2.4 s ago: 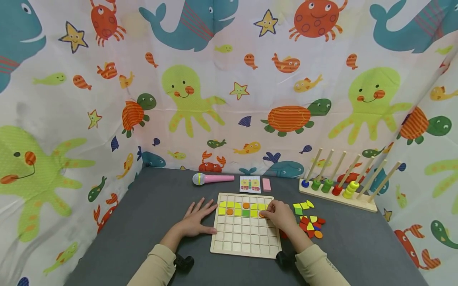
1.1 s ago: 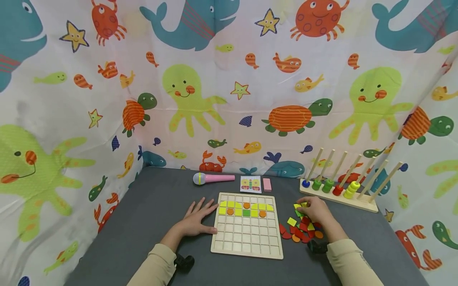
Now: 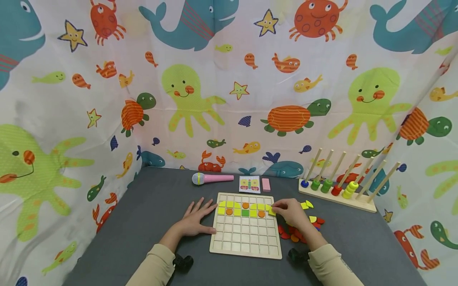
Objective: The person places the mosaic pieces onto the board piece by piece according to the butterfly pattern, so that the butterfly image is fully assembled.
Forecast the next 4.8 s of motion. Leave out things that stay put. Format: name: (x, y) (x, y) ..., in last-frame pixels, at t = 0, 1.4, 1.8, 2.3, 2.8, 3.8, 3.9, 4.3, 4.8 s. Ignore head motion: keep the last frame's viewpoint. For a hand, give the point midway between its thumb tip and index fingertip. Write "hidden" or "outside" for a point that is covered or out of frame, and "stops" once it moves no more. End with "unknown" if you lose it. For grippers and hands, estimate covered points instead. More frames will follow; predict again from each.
yellow quarter-circle mosaic piece: (309, 204) (308, 203) (308, 203) (308, 204) (301, 205) (267, 202) (264, 204) (253, 206) (232, 213)
right hand: (274, 206) (298, 199) (307, 199) (308, 204) (302, 202) (269, 202) (265, 202) (254, 205) (235, 212)

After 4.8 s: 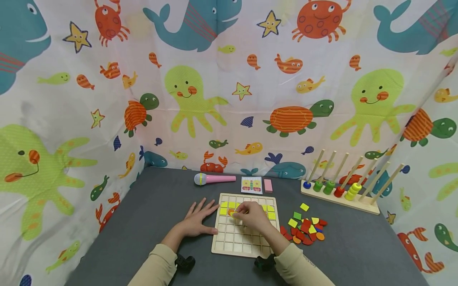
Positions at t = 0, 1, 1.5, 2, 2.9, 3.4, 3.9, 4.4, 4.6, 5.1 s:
yellow quarter-circle mosaic piece: (234, 214) (224, 218) stops
yellow square mosaic piece: (304, 207) (304, 207) (304, 207) (304, 207) (304, 208) (305, 206) (295, 200) (280, 199) (276, 199) (264, 203)
right hand: (237, 212) (225, 216) (236, 207) (260, 202) (304, 200) (306, 207) (298, 200) (283, 198) (278, 198) (266, 201)

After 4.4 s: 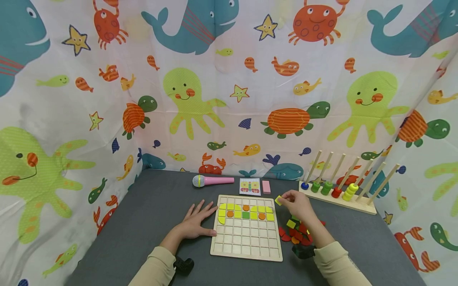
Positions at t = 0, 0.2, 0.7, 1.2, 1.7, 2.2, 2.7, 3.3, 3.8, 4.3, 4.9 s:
yellow square mosaic piece: (278, 200) (274, 200) (263, 204) (246, 210) (231, 218) stops
yellow square mosaic piece: (291, 224) (291, 224) (291, 224) (291, 224) (291, 224) (291, 224) (291, 224) hidden hidden (291, 222) (275, 215)
right hand: (281, 199) (276, 199) (264, 202) (247, 208) (233, 214) (230, 217) (234, 213) (259, 212) (283, 216) (292, 222) (277, 214)

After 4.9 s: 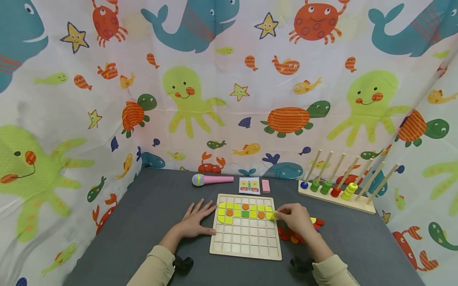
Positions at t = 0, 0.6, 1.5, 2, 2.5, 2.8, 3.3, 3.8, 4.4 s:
yellow square mosaic piece: (275, 214) (249, 214) (237, 219) stops
green square mosaic piece: (295, 215) (295, 215) (295, 215) (295, 215) (295, 215) (294, 215) (294, 215) (295, 214) (273, 211)
right hand: (277, 213) (251, 212) (238, 218) (243, 215) (265, 208) (278, 206) (293, 209) (294, 214) (275, 209)

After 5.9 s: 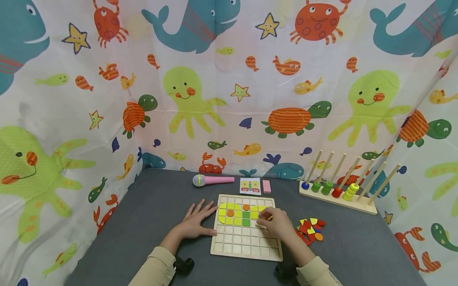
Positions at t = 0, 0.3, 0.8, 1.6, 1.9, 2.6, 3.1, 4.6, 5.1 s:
yellow square mosaic piece: (313, 221) (313, 221) (306, 221) (303, 220) (292, 214) (261, 215) (254, 221) stops
right hand: (259, 218) (279, 214) (304, 219) (302, 218) (294, 211) (263, 212) (255, 217) (288, 216) (304, 225)

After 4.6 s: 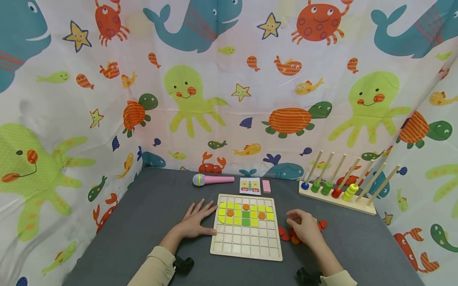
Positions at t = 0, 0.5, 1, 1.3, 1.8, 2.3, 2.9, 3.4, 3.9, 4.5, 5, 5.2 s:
yellow square mosaic piece: hidden hidden (307, 229) (308, 228) (309, 228) (308, 228) (284, 213) (266, 219) (262, 223) stops
right hand: (287, 216) (304, 225) (305, 227) (304, 227) (311, 230) (309, 231) (286, 211) (266, 215) (263, 220) (284, 215) (303, 216) (309, 215)

